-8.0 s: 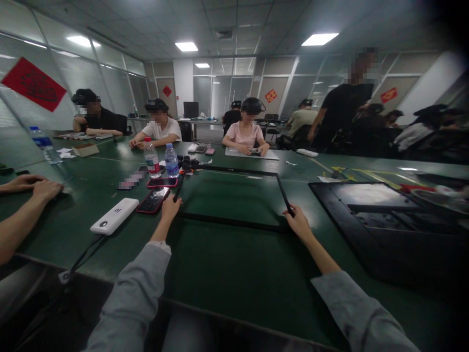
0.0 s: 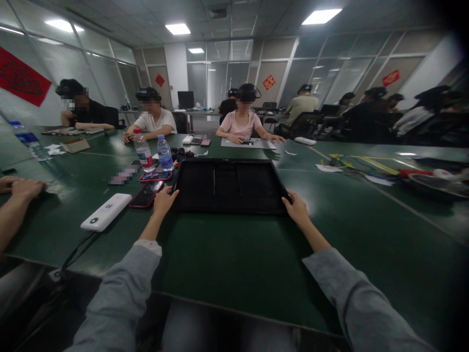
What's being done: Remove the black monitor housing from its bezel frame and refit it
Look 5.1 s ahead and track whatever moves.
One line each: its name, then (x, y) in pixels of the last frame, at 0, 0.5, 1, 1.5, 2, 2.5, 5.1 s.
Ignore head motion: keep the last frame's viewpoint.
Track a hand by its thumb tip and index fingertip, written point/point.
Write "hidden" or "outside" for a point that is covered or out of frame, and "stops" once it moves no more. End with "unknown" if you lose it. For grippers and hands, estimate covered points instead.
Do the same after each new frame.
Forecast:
left hand: (177, 190)/(172, 187) (176, 189)/(172, 187) (176, 188)/(174, 183) (191, 194)/(193, 187) (179, 190)/(179, 181) (176, 190)/(173, 185) (178, 189)/(180, 190)
right hand: (283, 197)/(284, 190) (284, 197)/(284, 189) (280, 195)/(285, 183) (264, 199)/(267, 186) (266, 199)/(267, 188) (282, 198)/(285, 189) unknown

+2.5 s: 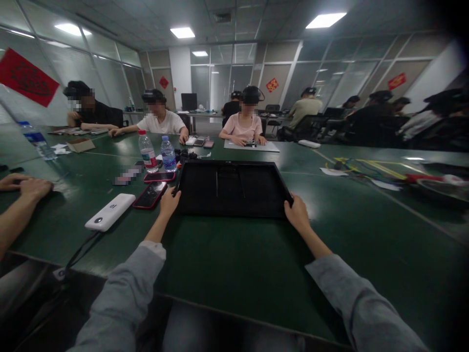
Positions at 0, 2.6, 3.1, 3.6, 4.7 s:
black rectangular bezel frame: (233, 187) hidden (298, 179) (255, 185) (232, 190)
black monitor housing panel: (233, 189) hidden (378, 206) stops

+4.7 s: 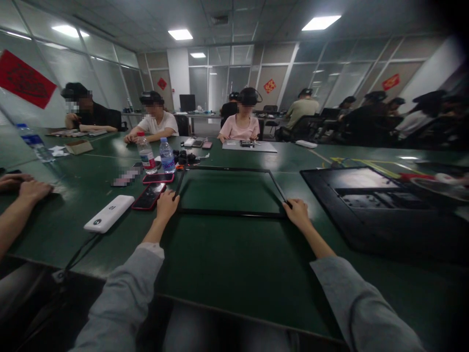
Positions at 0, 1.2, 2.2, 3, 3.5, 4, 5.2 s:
left hand: (179, 196)/(178, 194) (179, 198)/(178, 195) (178, 198)/(177, 194) (178, 198)/(177, 194) (180, 196)/(178, 194) (197, 209)/(194, 197) (197, 204)/(192, 201)

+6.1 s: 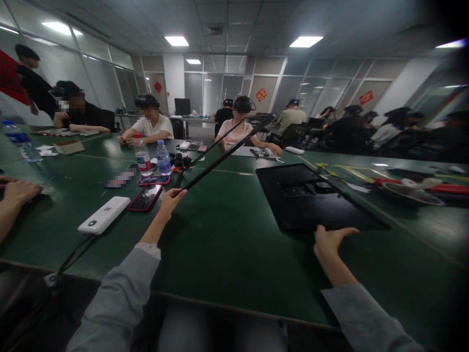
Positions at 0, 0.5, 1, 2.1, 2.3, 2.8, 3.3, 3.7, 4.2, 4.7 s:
black rectangular bezel frame: (220, 154) (229, 152) (236, 170) (235, 191) (234, 191) (232, 191) stops
left hand: (187, 191)/(183, 191) (186, 190)/(182, 188) (195, 199)/(189, 195) (195, 210)/(191, 204) (195, 208)/(192, 203) (181, 194)/(178, 190) (180, 193)/(177, 192) (187, 195)/(177, 185) (188, 198)/(177, 185) (181, 194)/(174, 187)

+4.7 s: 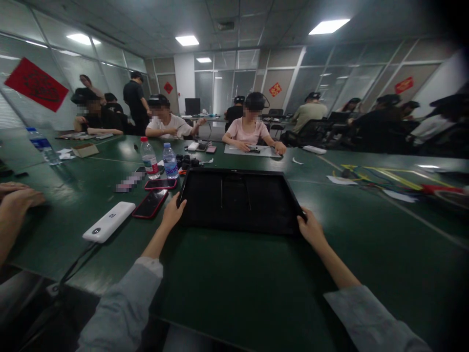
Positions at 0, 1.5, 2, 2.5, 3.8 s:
black rectangular bezel frame: (238, 198) hidden hidden hidden (233, 208)
black monitor housing panel: (238, 200) hidden (376, 220) stops
left hand: (186, 200)/(180, 192) (186, 202)/(185, 197) (186, 202)/(185, 198) (180, 197)/(179, 191) (177, 208)/(181, 198)

